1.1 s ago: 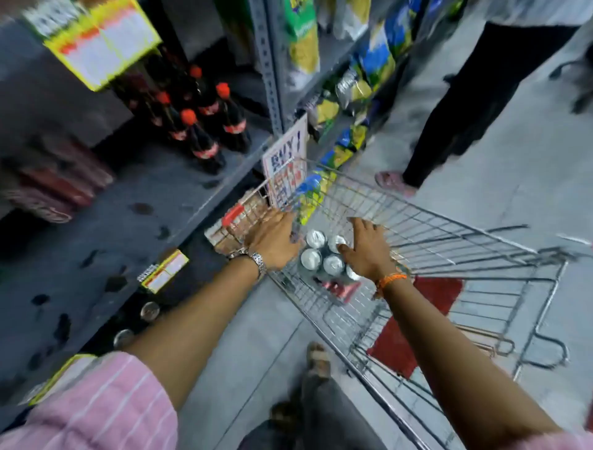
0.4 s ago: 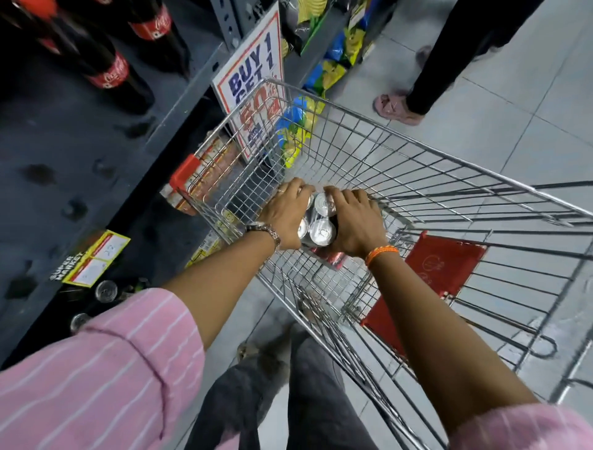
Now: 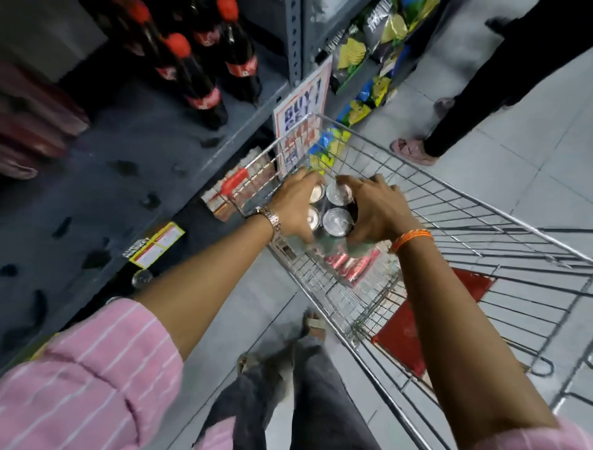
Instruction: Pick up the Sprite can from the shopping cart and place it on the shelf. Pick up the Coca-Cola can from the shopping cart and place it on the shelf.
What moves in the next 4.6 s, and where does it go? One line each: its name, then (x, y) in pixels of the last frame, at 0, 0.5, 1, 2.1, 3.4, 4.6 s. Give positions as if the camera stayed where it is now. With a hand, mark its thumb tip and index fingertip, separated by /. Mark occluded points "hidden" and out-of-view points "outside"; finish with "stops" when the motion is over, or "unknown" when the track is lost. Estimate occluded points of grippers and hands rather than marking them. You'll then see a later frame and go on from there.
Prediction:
six-pack of green Sprite cans: (337, 215) (155, 211) outside outside hidden hidden
six-pack of red Coca-Cola cans: (353, 263) (353, 263) (8, 259) outside (318, 229) (302, 197)
left hand: (316, 246)/(320, 187) (150, 257)/(106, 158) outside outside (347, 237)/(344, 213) (324, 213)/(314, 189)
right hand: (346, 247)/(341, 179) (202, 238)/(138, 152) outside outside (365, 242)/(376, 236) (366, 200)/(366, 198)

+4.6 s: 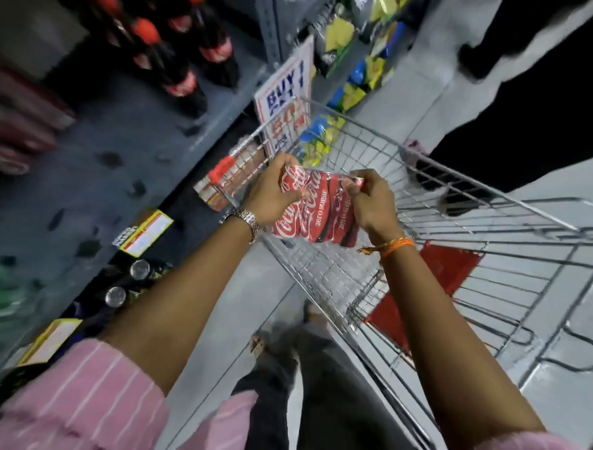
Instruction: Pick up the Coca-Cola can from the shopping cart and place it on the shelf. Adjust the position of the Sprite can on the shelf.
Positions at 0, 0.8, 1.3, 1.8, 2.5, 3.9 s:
left hand: (305, 194)/(296, 171) (33, 184)/outside (39, 208)/outside outside/(8, 208) outside/(25, 210) outside
right hand: (346, 180)/(348, 178) (46, 131)/(48, 105) (62, 162)/(42, 134) (54, 143)/(72, 134) (68, 144)/(82, 144) outside

